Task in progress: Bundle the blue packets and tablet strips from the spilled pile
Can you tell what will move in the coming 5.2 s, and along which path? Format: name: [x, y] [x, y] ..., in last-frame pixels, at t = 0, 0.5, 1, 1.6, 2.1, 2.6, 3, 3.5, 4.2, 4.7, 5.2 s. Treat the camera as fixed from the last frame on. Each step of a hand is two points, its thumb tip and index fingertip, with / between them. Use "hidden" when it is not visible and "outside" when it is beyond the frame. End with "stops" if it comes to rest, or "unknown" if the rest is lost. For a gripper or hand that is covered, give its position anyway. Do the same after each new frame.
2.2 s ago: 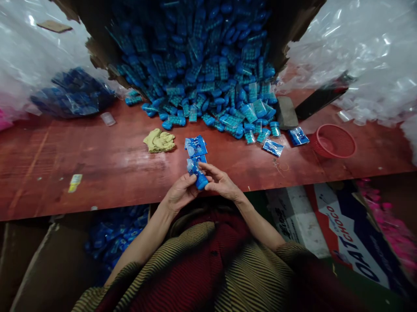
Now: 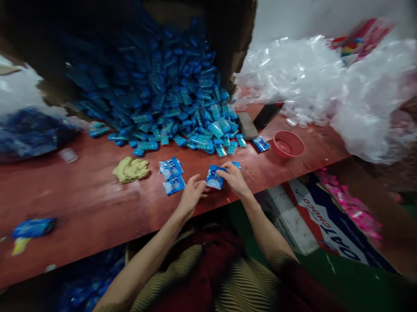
shiny blue printed sleeve: [215, 177] [156, 171] [92, 164] [98, 162] [92, 164] stops
right hand: [217, 171]/[222, 171] [180, 183]/[183, 182] [138, 180]/[132, 170] [179, 169]/[174, 166] [172, 180]/[170, 168] [174, 176]/[172, 176] [174, 175]/[172, 176] [167, 174]/[165, 165] [177, 181]/[172, 175] [174, 185]/[172, 179] [179, 192]/[177, 187]

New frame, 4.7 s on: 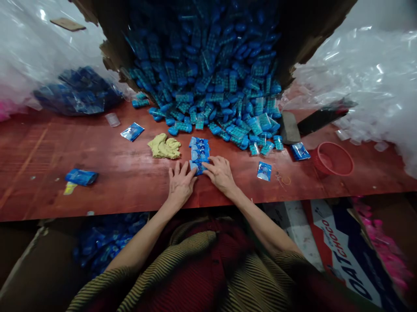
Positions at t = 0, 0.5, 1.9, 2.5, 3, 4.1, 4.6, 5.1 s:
shiny blue printed sleeve: [199, 168] [200, 176] [198, 177] [196, 171] [205, 172] [208, 169] [203, 175] [201, 173]
blue bottle of candy tablets: hidden hidden hidden hidden hidden hidden [233, 157] [221, 162]
left hand: [195, 178]/[196, 169] [194, 185]/[197, 177] [201, 175]/[196, 175] [200, 171]/[197, 171] [206, 172]/[200, 171] [205, 170]/[201, 175] [197, 173]/[196, 179] [196, 177]/[197, 182]
right hand: [203, 171]/[200, 164] [206, 178]/[203, 173] [204, 168]/[207, 180] [201, 174]/[200, 162] [246, 165]/[242, 160] [215, 160]/[214, 172] [228, 144]/[228, 138] [237, 150]/[236, 145]

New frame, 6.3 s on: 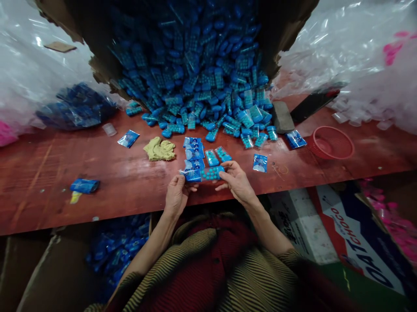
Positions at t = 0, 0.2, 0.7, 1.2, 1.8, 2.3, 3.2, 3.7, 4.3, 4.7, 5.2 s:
shiny blue printed sleeve: [191, 175] [189, 175] [187, 174] [188, 174] [187, 175] [187, 175] [193, 177] [197, 181] [192, 179] [123, 183] [106, 184]
blue bottle of candy tablets: [213, 173] [211, 173] [211, 173] [210, 176] [208, 177] [206, 178] [196, 179] [200, 183] [195, 181] [124, 184] [108, 184]
left hand: [185, 175]/[185, 179] [184, 175]/[184, 179] [182, 174]/[182, 179] [183, 173]/[182, 178] [181, 172]/[180, 178] [181, 173]/[180, 178] [192, 173]/[193, 172] [199, 180]/[204, 173] [195, 178]/[200, 174] [129, 188]/[149, 180] [184, 177]/[186, 176]
right hand: [219, 172]/[222, 165] [218, 171]/[219, 162] [217, 174]/[220, 167] [215, 175]/[218, 170] [214, 179]/[215, 171] [215, 182]/[214, 173] [201, 185]/[199, 171] [206, 191]/[201, 163] [198, 189]/[195, 167] [242, 162]/[238, 156] [257, 160]/[259, 152]

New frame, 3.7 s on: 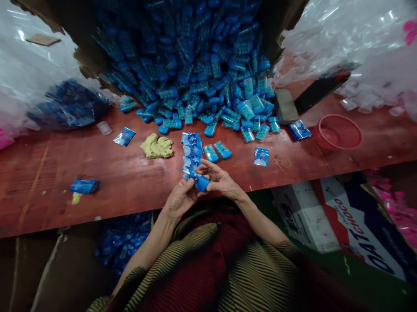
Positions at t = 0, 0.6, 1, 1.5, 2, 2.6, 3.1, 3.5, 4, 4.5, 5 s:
shiny blue printed sleeve: [261, 157] [261, 157] [261, 157] [257, 154] [246, 157] [194, 169] [197, 169] [197, 165] [196, 163] stops
shiny blue printed sleeve: [195, 179] [191, 177] [121, 183] [104, 184] stops
blue bottle of candy tablets: [198, 181] [193, 179] [122, 183] [106, 184] stops
blue bottle of candy tablets: [211, 153] [211, 153] [211, 153] [211, 153] [211, 153] [218, 144] [223, 140] stops
blue bottle of candy tablets: [223, 150] [223, 150] [223, 150] [223, 150] [223, 150] [228, 142] [235, 139] stops
left hand: [197, 178]/[202, 170] [193, 176]/[198, 172] [127, 188]/[148, 179] [182, 174]/[184, 173] [217, 171]/[212, 168] [193, 165]/[191, 169] [198, 164]/[196, 166] [198, 159]/[196, 164] [196, 155]/[195, 163] [188, 157]/[188, 167] [189, 160]/[189, 166]
right hand: [204, 189]/[199, 160] [196, 187]/[193, 164] [242, 157]/[238, 150] [258, 154]/[261, 145] [246, 157]/[249, 157] [218, 153]/[212, 143] [199, 165]/[199, 168] [199, 158]/[203, 167] [198, 157]/[200, 164] [200, 149]/[198, 156] [197, 158]/[197, 149]

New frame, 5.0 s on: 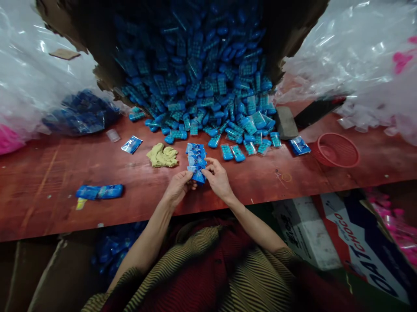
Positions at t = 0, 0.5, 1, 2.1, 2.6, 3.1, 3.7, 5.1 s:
shiny blue printed sleeve: [198, 174] [196, 174] [196, 176] [194, 177] [192, 178] [189, 178] [187, 172] [192, 178]
blue bottle of candy tablets: [227, 153] [227, 153] [227, 153] [209, 176] [208, 177] [200, 181] [196, 180] [195, 181]
right hand: [202, 170]/[202, 161] [202, 169]/[201, 163] [201, 177]/[199, 164] [216, 174]/[211, 169] [213, 178]/[208, 170] [203, 187]/[200, 176] [202, 187]/[200, 178] [199, 190]/[201, 185]

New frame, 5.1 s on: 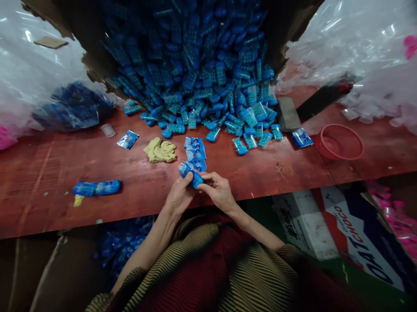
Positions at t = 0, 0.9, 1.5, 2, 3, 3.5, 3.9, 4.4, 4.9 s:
left hand: [194, 172]/[196, 172] [199, 177]/[205, 177] [202, 181]/[209, 181] [201, 180]/[203, 181] [196, 175]/[196, 173] [197, 179]/[198, 175] [198, 176]/[201, 175] [203, 182]/[209, 180] [198, 176]/[200, 173]
right hand: [197, 185]/[199, 179] [203, 185]/[196, 171] [202, 187]/[195, 172] [201, 188]/[197, 171] [197, 188]/[196, 176] [199, 193]/[197, 172] [200, 192]/[195, 172] [202, 191]/[198, 174] [200, 183]/[199, 169]

